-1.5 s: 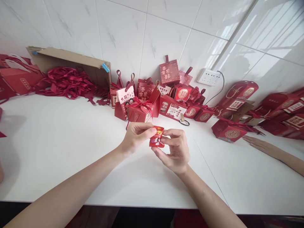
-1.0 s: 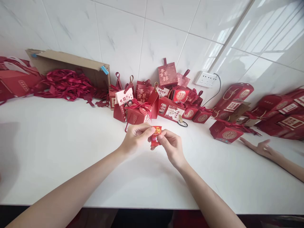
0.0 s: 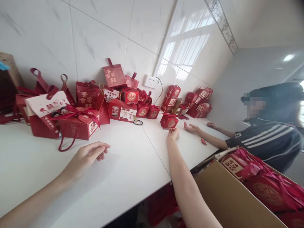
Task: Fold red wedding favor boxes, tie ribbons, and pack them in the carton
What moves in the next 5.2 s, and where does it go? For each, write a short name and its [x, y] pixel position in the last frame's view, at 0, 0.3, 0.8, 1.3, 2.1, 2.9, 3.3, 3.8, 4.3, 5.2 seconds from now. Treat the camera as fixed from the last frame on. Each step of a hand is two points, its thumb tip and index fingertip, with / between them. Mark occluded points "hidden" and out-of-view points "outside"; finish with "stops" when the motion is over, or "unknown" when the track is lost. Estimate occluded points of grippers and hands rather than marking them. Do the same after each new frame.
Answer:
red favor box with ribbon bow and rope handle: [80, 124] [80, 124] [80, 124] [80, 124] [80, 124] [82, 130] [108, 124] [97, 132] [96, 137] [95, 137]
left hand: [107, 147]/[110, 149] [109, 148]/[111, 150] [108, 157]/[113, 161] [109, 161]/[114, 166] [110, 159]/[114, 164] [103, 157]/[110, 159] [87, 138]/[82, 132] [83, 131]/[84, 133] [85, 132]/[80, 145] [85, 131]/[82, 135]
right hand: [174, 123]/[173, 123] [157, 122]/[155, 128] [138, 128]/[142, 132] [139, 127]/[140, 132] [140, 128]/[139, 131] [85, 136]/[103, 112] [109, 139]/[124, 117] [104, 141]/[113, 119] [105, 139]/[111, 122] [111, 133]/[116, 134]

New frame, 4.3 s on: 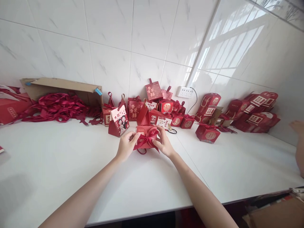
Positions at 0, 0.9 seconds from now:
left hand: [140, 133]/[136, 141] [141, 132]/[137, 134]
right hand: [152, 140]/[155, 127] [155, 136]/[159, 137]

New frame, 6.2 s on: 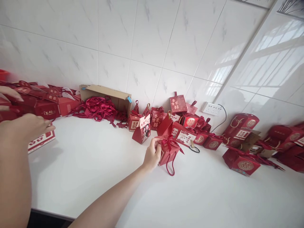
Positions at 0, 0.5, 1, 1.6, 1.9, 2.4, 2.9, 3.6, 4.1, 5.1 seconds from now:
red favor box with ribbon bow and rope handle: [168, 151] [167, 151] [167, 149] [169, 154] [170, 153] [170, 155] [173, 153] [175, 159] stops
left hand: [159, 144]/[162, 142] [159, 144]/[161, 142] [166, 145]/[159, 136] [165, 149]/[164, 137] [168, 149]/[168, 139] [170, 153]/[169, 152] [170, 151]/[171, 150] [172, 155]/[173, 155] [175, 157]/[174, 157] [175, 156]/[171, 147]

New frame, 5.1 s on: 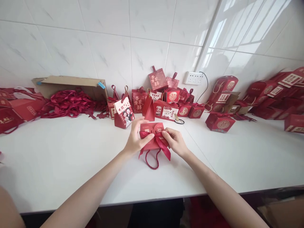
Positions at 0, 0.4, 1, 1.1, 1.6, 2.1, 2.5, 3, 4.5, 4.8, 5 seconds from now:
red favor box with ribbon bow and rope handle: [152, 137] [154, 136] [154, 139] [154, 139] [155, 140] [155, 142] [156, 141] [158, 139] [154, 132] stops
left hand: [152, 133]/[148, 126] [148, 129]/[143, 134] [146, 127]/[140, 136] [146, 127]/[140, 136] [148, 130]/[147, 131] [150, 129]/[144, 136] [149, 130]/[142, 138] [149, 130]/[141, 138] [142, 122]/[141, 129] [150, 131]/[146, 118] [152, 135]/[148, 118]
right hand: [162, 130]/[167, 140] [163, 128]/[168, 138] [164, 127]/[169, 137] [164, 127]/[170, 136] [166, 134]/[170, 141] [156, 140]/[153, 130] [156, 145]/[151, 144] [149, 165]/[144, 155] [158, 147]/[163, 118] [159, 145]/[163, 117] [161, 143]/[165, 117]

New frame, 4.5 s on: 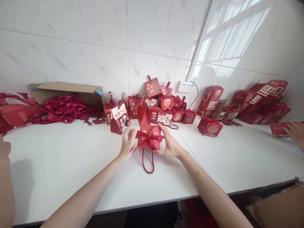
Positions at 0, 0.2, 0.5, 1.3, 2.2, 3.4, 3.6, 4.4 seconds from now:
red favor box with ribbon bow and rope handle: [150, 137] [149, 136] [151, 135] [154, 132] [151, 134] [151, 136] stops
left hand: [138, 128]/[137, 134] [145, 136]/[142, 124] [148, 140]/[144, 124] [145, 133]/[145, 136] [150, 140]/[148, 141] [155, 158]/[157, 161] [155, 159]/[157, 163] [154, 158]/[156, 160]
right hand: [153, 151]/[158, 123] [155, 150]/[158, 123] [157, 148]/[159, 122] [159, 144]/[164, 119] [155, 148]/[163, 122] [154, 155]/[172, 127] stops

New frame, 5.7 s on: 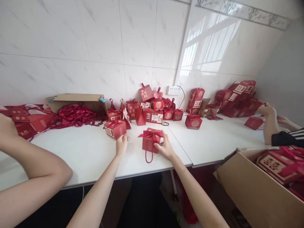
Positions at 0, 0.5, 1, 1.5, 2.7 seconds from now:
left hand: [127, 134]/[128, 138] [132, 137]/[132, 141] [130, 140]/[133, 144] [131, 140]/[134, 143] [135, 141]/[138, 145]

